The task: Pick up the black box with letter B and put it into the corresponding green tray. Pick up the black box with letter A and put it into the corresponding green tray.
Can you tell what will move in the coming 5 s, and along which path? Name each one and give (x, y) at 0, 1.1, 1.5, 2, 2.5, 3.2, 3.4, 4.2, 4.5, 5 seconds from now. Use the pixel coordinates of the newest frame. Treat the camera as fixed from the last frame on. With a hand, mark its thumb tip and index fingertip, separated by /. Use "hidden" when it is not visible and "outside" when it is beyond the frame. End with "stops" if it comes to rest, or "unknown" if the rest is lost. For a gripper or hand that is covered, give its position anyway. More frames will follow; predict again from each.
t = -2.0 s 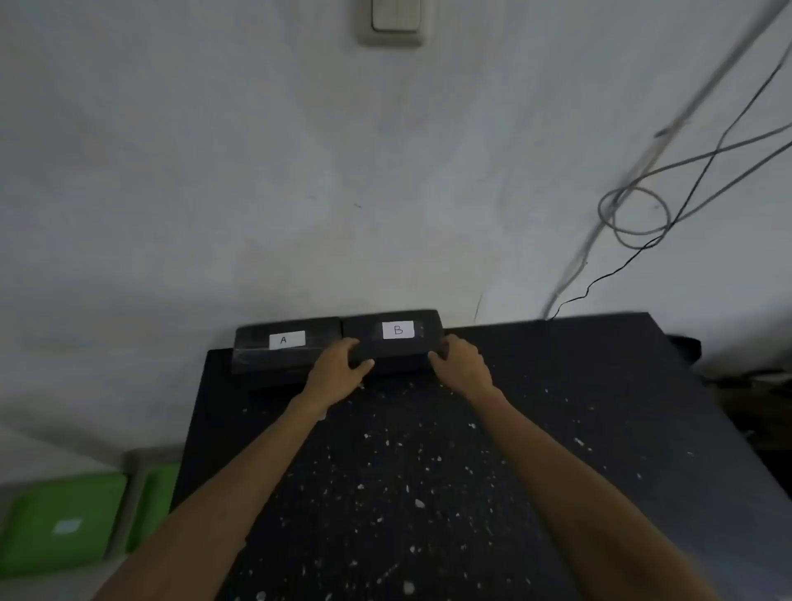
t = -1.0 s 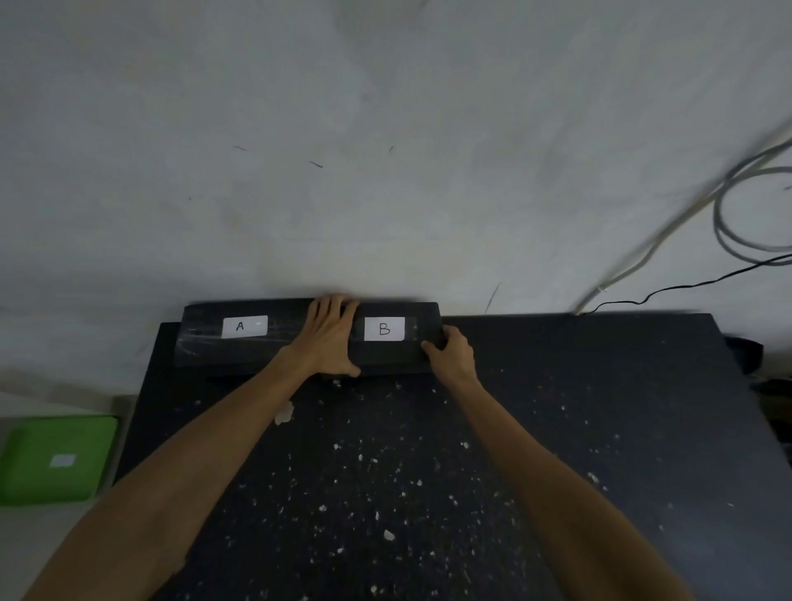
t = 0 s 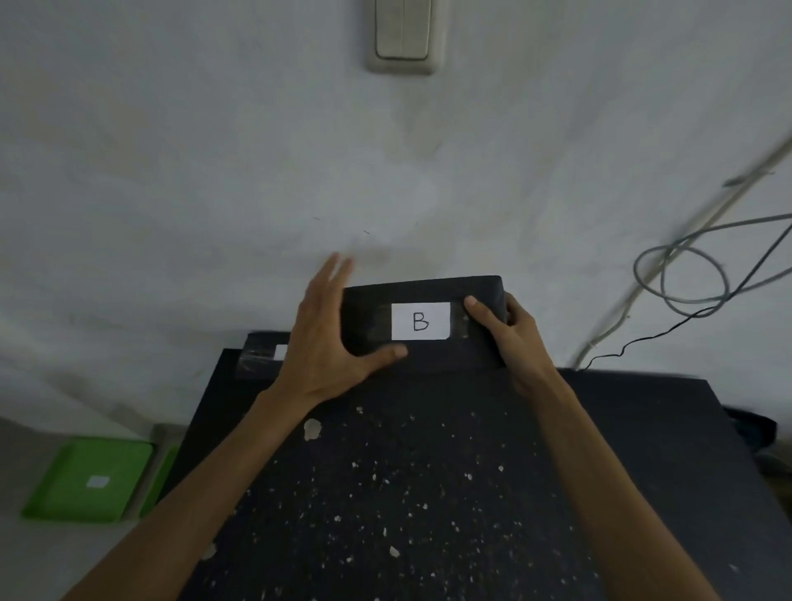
black box labeled B: (418, 326) outside outside outside outside (84, 459) stops
left hand: (404, 346)/(352, 258) outside outside outside outside (63, 455)/(59, 440) (66, 457)/(63, 441) outside outside outside
right hand: (469, 298)/(471, 290) outside/(6, 386) outside outside outside/(28, 456) (85, 454)/(114, 445) (89, 455)/(116, 447) (16, 460)/(34, 459) outside outside

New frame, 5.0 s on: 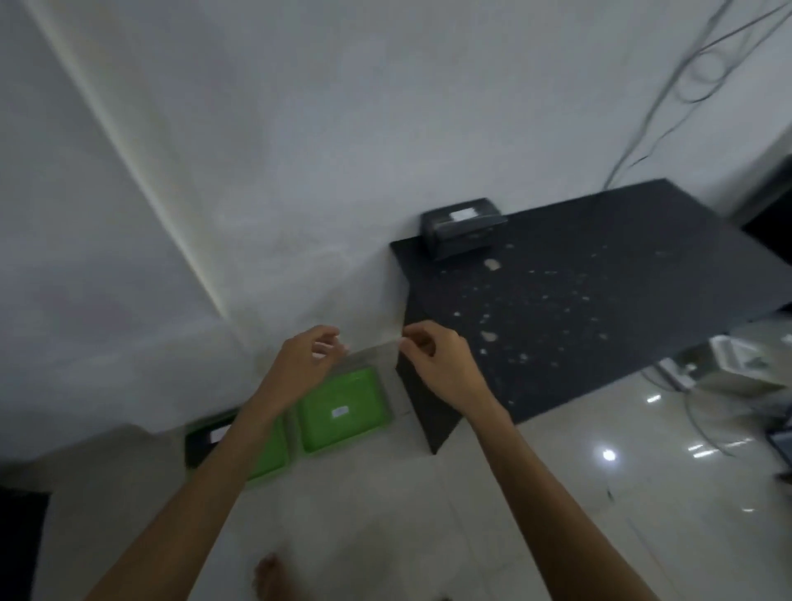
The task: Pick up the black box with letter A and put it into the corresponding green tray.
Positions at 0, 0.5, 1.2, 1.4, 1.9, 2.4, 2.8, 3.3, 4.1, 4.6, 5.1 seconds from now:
black box labeled A: (463, 227) (463, 227) (463, 227) (463, 227) (461, 228) (487, 190) (530, 100) (534, 66) (347, 303) (324, 355) (336, 388)
left hand: (344, 349)/(340, 338) (487, 315)/(474, 307) (482, 259)/(464, 251) (473, 222)/(452, 225) (461, 214)/(433, 229) (500, 173)/(465, 187) (558, 74)/(499, 74) (563, 39)/(515, 30) (338, 292)/(303, 293) (313, 360)/(295, 354) (316, 394)/(314, 391)
right hand: (404, 342)/(408, 334) (563, 346)/(560, 338) (540, 270)/(541, 271) (527, 232)/(530, 235) (498, 201)/(506, 204) (524, 160)/(533, 170) (582, 65)/(593, 58) (596, 33)/(603, 25) (383, 295)/(393, 273) (347, 343)/(350, 330) (350, 379)/(355, 373)

